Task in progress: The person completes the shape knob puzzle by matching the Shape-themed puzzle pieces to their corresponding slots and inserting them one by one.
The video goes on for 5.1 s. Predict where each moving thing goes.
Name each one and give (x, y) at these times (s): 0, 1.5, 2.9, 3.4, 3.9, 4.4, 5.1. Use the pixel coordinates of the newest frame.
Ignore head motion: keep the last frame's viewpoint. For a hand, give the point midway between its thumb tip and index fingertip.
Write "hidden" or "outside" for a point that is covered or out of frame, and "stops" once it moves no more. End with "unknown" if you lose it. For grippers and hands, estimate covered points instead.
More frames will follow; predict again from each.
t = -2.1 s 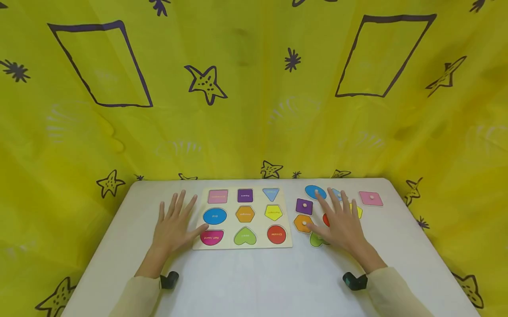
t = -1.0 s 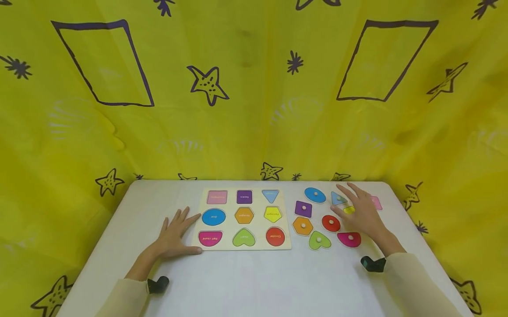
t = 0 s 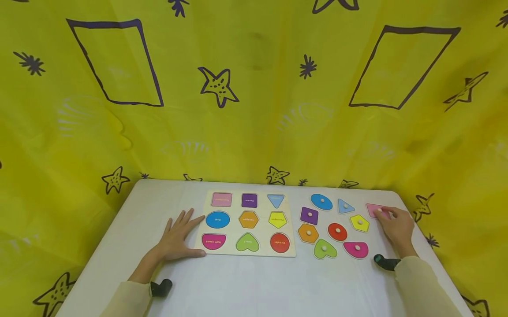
pink rectangle puzzle piece: (379, 211) (379, 212) (307, 191) (268, 188) (241, 190) (223, 195) (221, 199)
right hand: (386, 209) (384, 210) (312, 190) (272, 188) (245, 189) (228, 194) (224, 198)

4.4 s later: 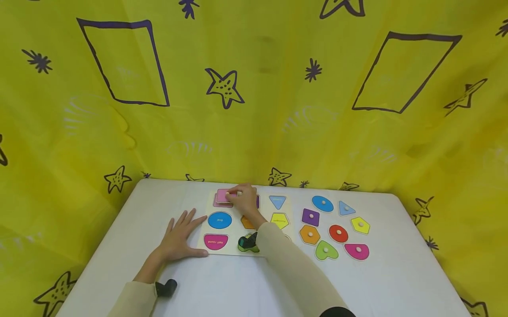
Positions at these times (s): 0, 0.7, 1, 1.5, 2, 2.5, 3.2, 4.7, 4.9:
right hand: (230, 194) (227, 199) (227, 199) (228, 197) (261, 194) (312, 194) (316, 215) stops

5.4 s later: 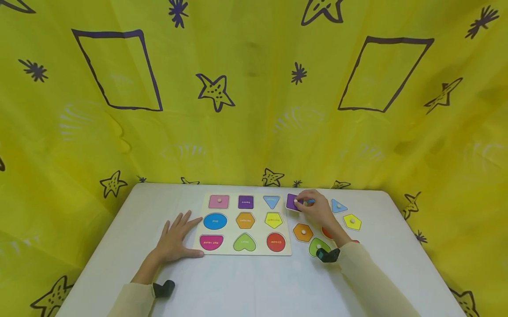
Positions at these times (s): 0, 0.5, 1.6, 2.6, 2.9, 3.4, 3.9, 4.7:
purple square puzzle piece: (294, 203) (279, 195) (248, 200) stops
right hand: (299, 202) (282, 195) (251, 200) (249, 202) (249, 202) (252, 198) (269, 194) (304, 193)

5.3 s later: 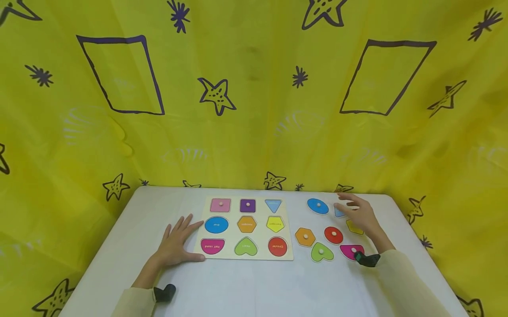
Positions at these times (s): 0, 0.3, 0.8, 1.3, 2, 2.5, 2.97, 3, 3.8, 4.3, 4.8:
light blue triangle puzzle piece: (340, 211) (340, 211) (340, 211) (340, 211) (341, 210) (341, 210) (341, 210) (341, 210) (326, 201) (308, 199) (291, 197)
right hand: (341, 199) (348, 203) (347, 206) (345, 211) (346, 210) (346, 211) (346, 211) (347, 211) (331, 199) (313, 197) (296, 195)

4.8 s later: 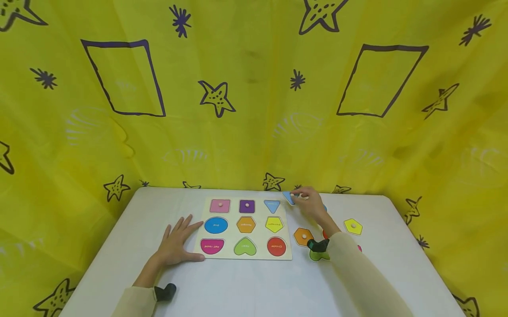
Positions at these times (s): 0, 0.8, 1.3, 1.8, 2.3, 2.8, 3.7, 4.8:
light blue triangle puzzle piece: (290, 197) (273, 205) stops
right hand: (295, 196) (279, 204) (276, 205) (277, 205) (277, 205) (276, 204) (303, 196) (320, 203)

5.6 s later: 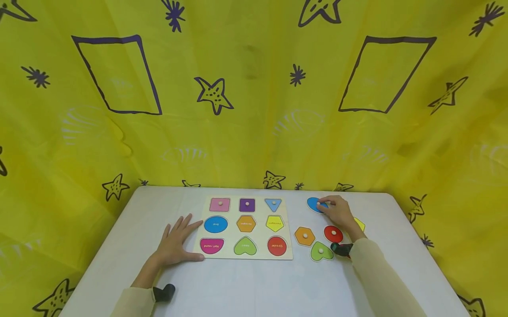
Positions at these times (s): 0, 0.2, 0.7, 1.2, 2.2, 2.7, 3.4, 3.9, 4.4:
blue oval puzzle piece: (317, 204) (317, 204) (318, 205) (317, 203) (303, 198) (288, 195) (261, 198) (246, 203) (231, 212)
right hand: (322, 206) (322, 206) (322, 205) (322, 204) (308, 197) (292, 195) (264, 197) (250, 202) (234, 211)

